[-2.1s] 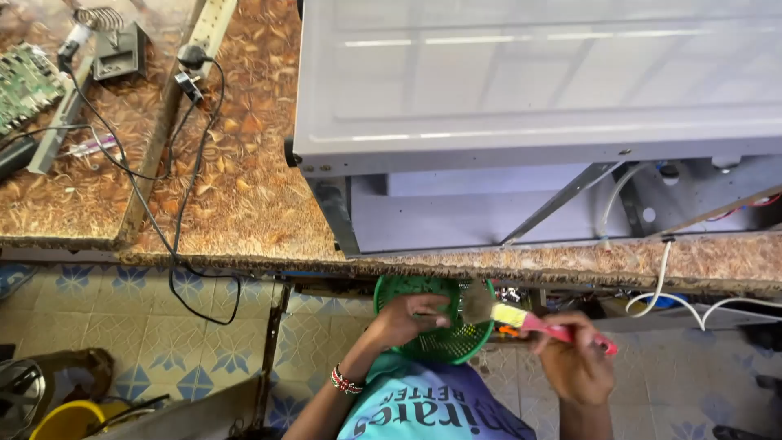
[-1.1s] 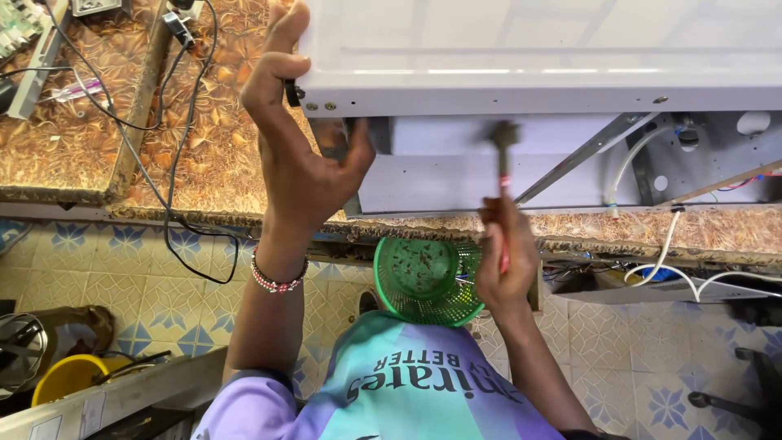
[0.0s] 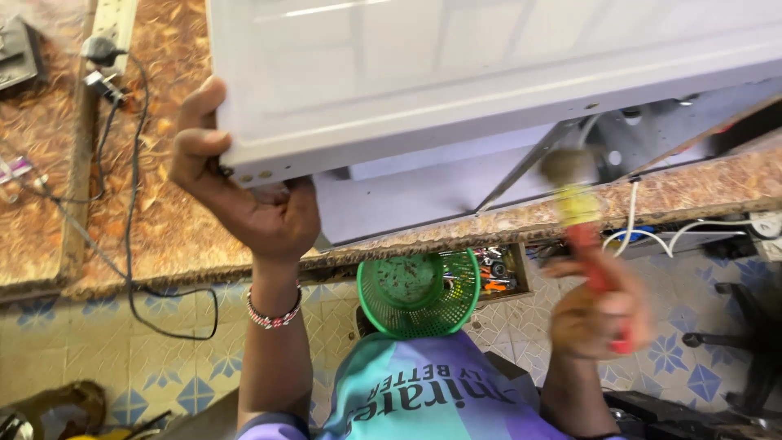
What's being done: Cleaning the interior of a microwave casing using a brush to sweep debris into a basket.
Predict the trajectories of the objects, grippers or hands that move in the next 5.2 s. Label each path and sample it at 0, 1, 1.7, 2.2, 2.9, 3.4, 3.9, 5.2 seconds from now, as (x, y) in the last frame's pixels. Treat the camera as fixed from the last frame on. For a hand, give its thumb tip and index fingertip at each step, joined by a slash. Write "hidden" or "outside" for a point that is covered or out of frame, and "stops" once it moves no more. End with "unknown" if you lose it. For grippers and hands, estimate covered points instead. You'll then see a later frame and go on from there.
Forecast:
red-handled paintbrush: (589, 251) (564, 195) (567, 177) (571, 184) (614, 175) (594, 156) (518, 165) (534, 185)
left hand: (301, 158)/(221, 142) (307, 150)/(247, 140) (307, 142)/(234, 139) (299, 155)/(239, 140) (298, 167)/(238, 147) (298, 194)/(237, 156) (297, 195)/(237, 154) (299, 183)/(225, 148)
right hand: (617, 319)/(588, 269) (573, 204)/(554, 190) (559, 186)/(567, 166) (578, 195)/(570, 181) (640, 175)/(618, 173) (593, 168)/(598, 156) (526, 174)/(522, 167) (548, 208)/(550, 197)

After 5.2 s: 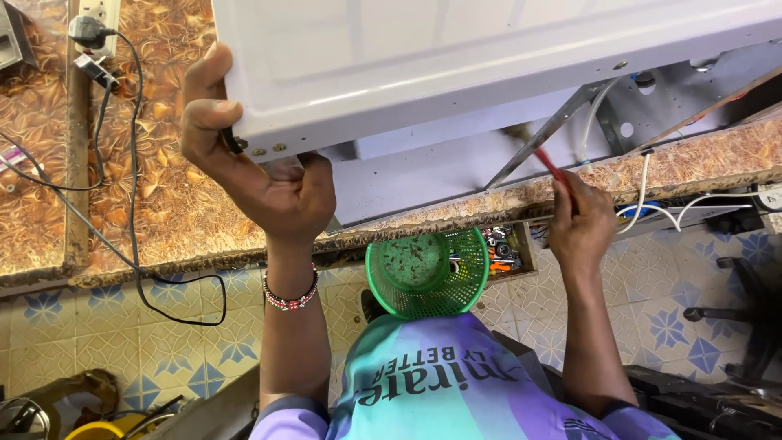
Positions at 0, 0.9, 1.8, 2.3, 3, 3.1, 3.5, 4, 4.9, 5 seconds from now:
red-handled paintbrush: (544, 159) (663, 209) (452, 174) (477, 172) (436, 197) (477, 186) (417, 186) (413, 158) (406, 207) (411, 217)
left hand: (310, 156)/(235, 115) (311, 168)/(233, 123) (313, 159)/(236, 108) (309, 164)/(241, 112) (317, 160)/(237, 114) (321, 150)/(234, 114) (315, 160)/(235, 116) (315, 157)/(235, 116) (325, 142)/(234, 109) (321, 153)/(234, 111)
right hand: (558, 182)/(561, 172) (697, 204)/(683, 201) (448, 168)/(452, 175) (475, 168)/(477, 165) (454, 222)/(443, 199) (480, 210)/(475, 188) (424, 209)/(416, 182) (413, 187)/(409, 161) (426, 225)/(410, 212) (441, 235)/(421, 217)

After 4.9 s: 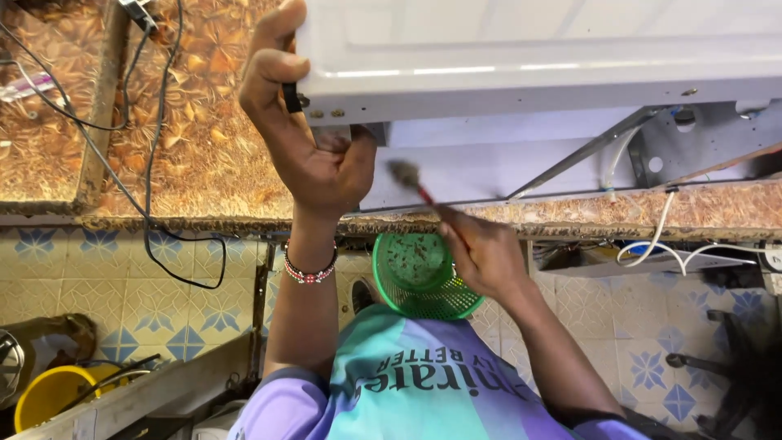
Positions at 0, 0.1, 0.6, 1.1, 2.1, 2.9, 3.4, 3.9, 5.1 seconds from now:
red-handled paintbrush: (430, 202) (434, 212) (503, 187) (501, 194) (404, 199) (421, 183) (425, 185) (401, 186) (421, 192)
left hand: (374, 119)/(299, 66) (367, 129)/(298, 68) (360, 121)/(300, 81) (352, 132)/(302, 80) (357, 136)/(305, 83) (361, 129)/(305, 82) (362, 124)/(302, 80) (357, 135)/(303, 86) (361, 124)/(301, 82)
right hand: (448, 222)/(433, 207) (462, 234)/(443, 214) (514, 183)/(509, 184) (498, 177)/(496, 202) (411, 210)/(397, 200) (417, 188)/(415, 190) (426, 167)/(426, 184) (395, 162)/(402, 190) (414, 200)/(418, 205)

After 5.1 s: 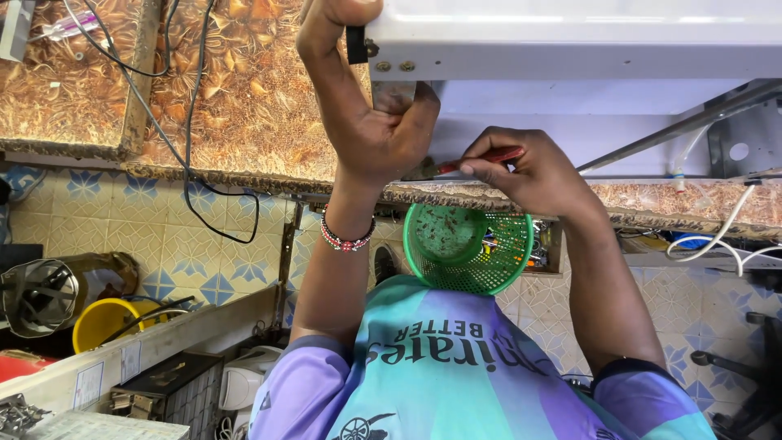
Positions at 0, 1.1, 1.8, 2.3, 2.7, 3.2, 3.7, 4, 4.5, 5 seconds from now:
red-handled paintbrush: (470, 161) (510, 252) (503, 259) (521, 181) (461, 159) (477, 158) (477, 233) (478, 165) (485, 157) (455, 163)
green plastic basket: (467, 243) (467, 243) (467, 243) (465, 243) (416, 241) (408, 241) (411, 238) stops
left hand: (422, 79)/(367, 22) (415, 263)/(427, 254) (449, 230)/(464, 223) (419, 251)/(413, 251) (378, 264)/(369, 263) (373, 267)/(363, 266) (374, 266)/(364, 265) stops
right hand: (462, 169)/(465, 175) (518, 268)/(511, 260) (507, 269)/(500, 261) (521, 201)/(523, 185) (480, 153)/(472, 155) (514, 137)/(490, 145) (505, 251)/(483, 242) (490, 164)/(480, 164) (527, 134)/(507, 140) (462, 195)/(453, 168)

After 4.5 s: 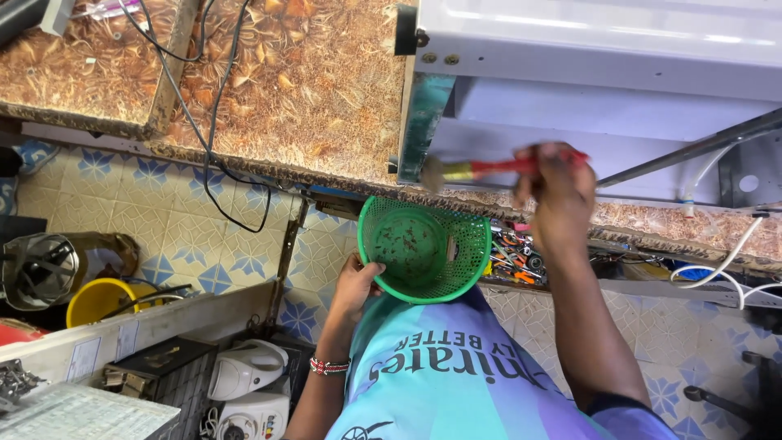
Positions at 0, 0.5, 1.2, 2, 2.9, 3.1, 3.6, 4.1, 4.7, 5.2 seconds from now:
red-handled paintbrush: (503, 166) (474, 169) (448, 100) (447, 102) (483, 167) (524, 157) (509, 159) (493, 145) (473, 156) (469, 150)
green plastic basket: (424, 243) (424, 243) (423, 246) (420, 257) (403, 276) (406, 266) (421, 253) stops
left hand: (383, 266)/(372, 264) (385, 264)/(373, 262) (380, 265)/(373, 258) (379, 286)/(370, 285) (364, 301)/(353, 299) (369, 294)/(359, 294) (387, 286)/(377, 286) (387, 289)/(375, 288) (392, 284)/(382, 284) (389, 283)/(378, 282)
right hand: (546, 147)/(526, 152) (478, 200)/(472, 174) (443, 114)/(442, 85) (453, 103)/(442, 94) (512, 169)/(499, 179) (570, 169)/(542, 172) (546, 162)/(523, 166) (525, 155)/(518, 167) (490, 159)/(473, 165) (478, 163)/(465, 155)

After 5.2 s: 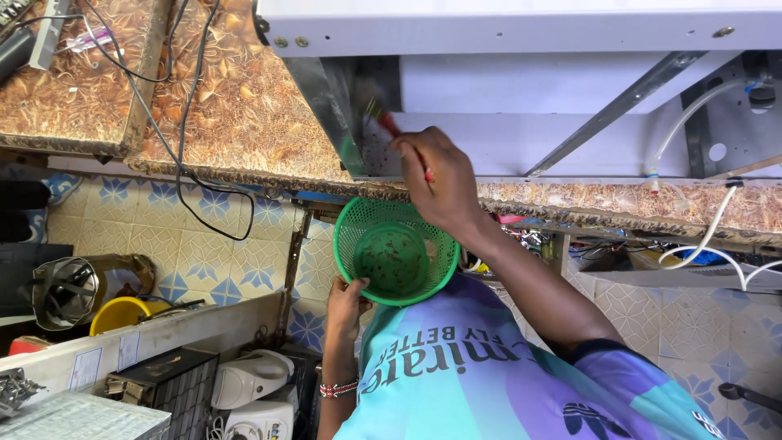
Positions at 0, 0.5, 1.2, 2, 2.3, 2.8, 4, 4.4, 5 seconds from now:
red-handled paintbrush: (396, 134) (392, 104) (385, 152) (388, 123) (366, 79) (366, 92) hidden hidden hidden
green plastic basket: (396, 247) (389, 247) (399, 246) (397, 249) (390, 259) (383, 267) (395, 270) (386, 268) (382, 275)
left hand: (366, 280)/(356, 280) (361, 282)/(352, 284) (368, 277)/(358, 277) (367, 283)/(358, 284) (359, 297)/(353, 295) (349, 303)/(343, 297) (359, 298)/(351, 298) (354, 299)/(345, 298) (345, 304)/(336, 301)
right hand: (405, 147)/(393, 141) (399, 150)/(395, 103) (401, 184)/(386, 147) (393, 147)/(383, 112) (351, 69)/(357, 27) (357, 95)/(356, 57) (372, 139)/(362, 74) (354, 96)/(368, 90) (383, 104)/(366, 113)

